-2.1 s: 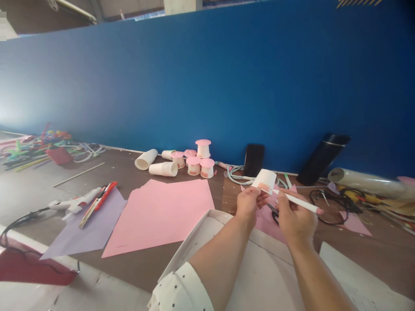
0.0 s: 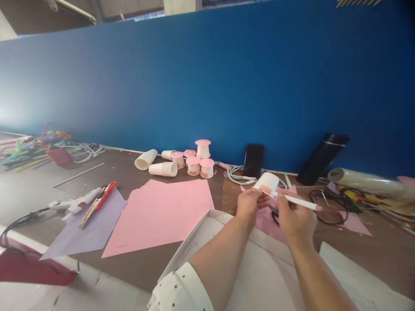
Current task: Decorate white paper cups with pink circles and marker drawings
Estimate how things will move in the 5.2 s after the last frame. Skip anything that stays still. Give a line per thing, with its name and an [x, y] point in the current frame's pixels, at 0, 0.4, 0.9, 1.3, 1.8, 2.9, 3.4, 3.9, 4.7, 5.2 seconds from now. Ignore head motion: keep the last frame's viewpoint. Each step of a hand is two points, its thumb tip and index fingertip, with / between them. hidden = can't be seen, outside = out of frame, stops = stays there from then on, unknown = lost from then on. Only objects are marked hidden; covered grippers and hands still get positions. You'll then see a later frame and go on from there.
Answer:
white paper cup with pink marks: [267, 183] [266, 183] [265, 182] [266, 183] [270, 184] [262, 179] [263, 176] [268, 179] [273, 181] [267, 181]
white marker with pink end: [298, 201] [297, 201] [301, 203] [298, 202] [298, 202] [296, 203] [291, 203] [299, 205] [303, 213] [295, 208]
left hand: [264, 188]/[262, 192] [263, 187]/[261, 192] [260, 189]/[260, 190] [261, 189]/[262, 190] [266, 191]/[265, 193] [255, 186]/[258, 187] [257, 185]/[259, 187] [259, 187]/[262, 188] [270, 190]/[271, 191] [276, 192]/[272, 193]

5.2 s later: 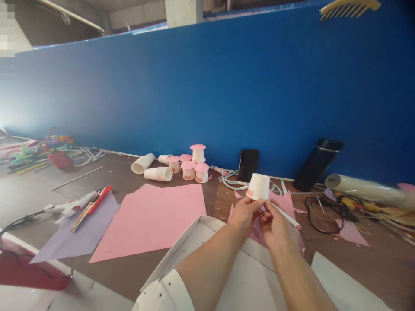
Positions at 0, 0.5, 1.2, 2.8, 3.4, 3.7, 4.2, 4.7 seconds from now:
white paper cup with pink marks: [259, 187] [249, 183] [254, 185] hidden [260, 186] stops
white marker with pink end: [286, 215] [288, 211] [279, 206] stops
left hand: [265, 199]/[263, 199] [250, 190]/[247, 195] [256, 193]/[252, 198] unknown
right hand: [264, 201]/[271, 199] [274, 200]/[277, 197] [265, 198]/[265, 194] stops

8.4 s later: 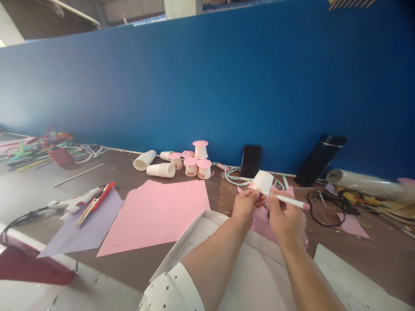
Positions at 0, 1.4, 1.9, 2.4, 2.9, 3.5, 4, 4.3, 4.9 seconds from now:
left hand: [263, 187]/[261, 192] [261, 187]/[259, 191] [259, 187]/[257, 191] [258, 186]/[257, 190] [258, 186]/[257, 190] [259, 186]/[258, 188] [264, 190]/[265, 192] [268, 192]/[268, 196] [269, 193]/[268, 197]

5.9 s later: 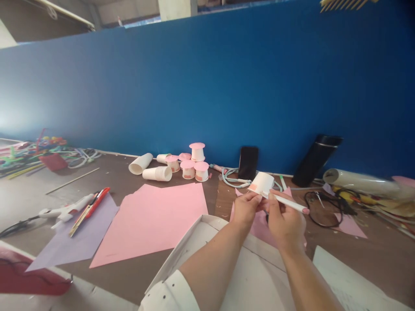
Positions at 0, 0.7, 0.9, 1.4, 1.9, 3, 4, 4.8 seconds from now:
left hand: [266, 193]/[266, 196] [265, 193]/[265, 196] [264, 193]/[264, 197] [262, 193]/[263, 195] [263, 193]/[263, 196] [254, 190]/[255, 191] stops

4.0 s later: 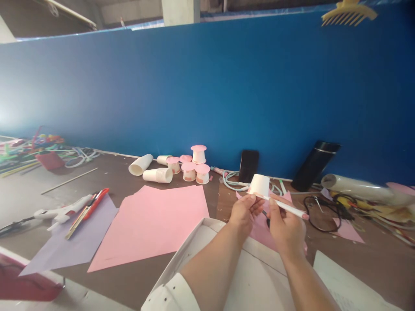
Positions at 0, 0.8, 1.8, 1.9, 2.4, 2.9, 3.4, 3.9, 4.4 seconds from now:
white paper cup with pink marks: [259, 186] [259, 186] [258, 187] [258, 187] [259, 187] [255, 185] [261, 180] [267, 184] [269, 187]
white marker with pink end: [288, 207] [289, 208] [290, 208] [290, 207] [288, 208] [289, 207] [294, 211] [300, 215] [303, 218]
left hand: [256, 194]/[257, 195] [254, 194]/[257, 195] [252, 194]/[254, 194] [252, 194]/[255, 194] [253, 194]/[256, 195] [254, 192]/[254, 193] [261, 194]/[262, 195] [268, 198]/[269, 202] [273, 201]/[273, 199]
right hand: [273, 200]/[270, 197] [273, 201]/[269, 200] [275, 201]/[271, 199] [274, 201]/[271, 199] [272, 201]/[268, 200] [275, 199]/[272, 196] [276, 200]/[278, 196] stops

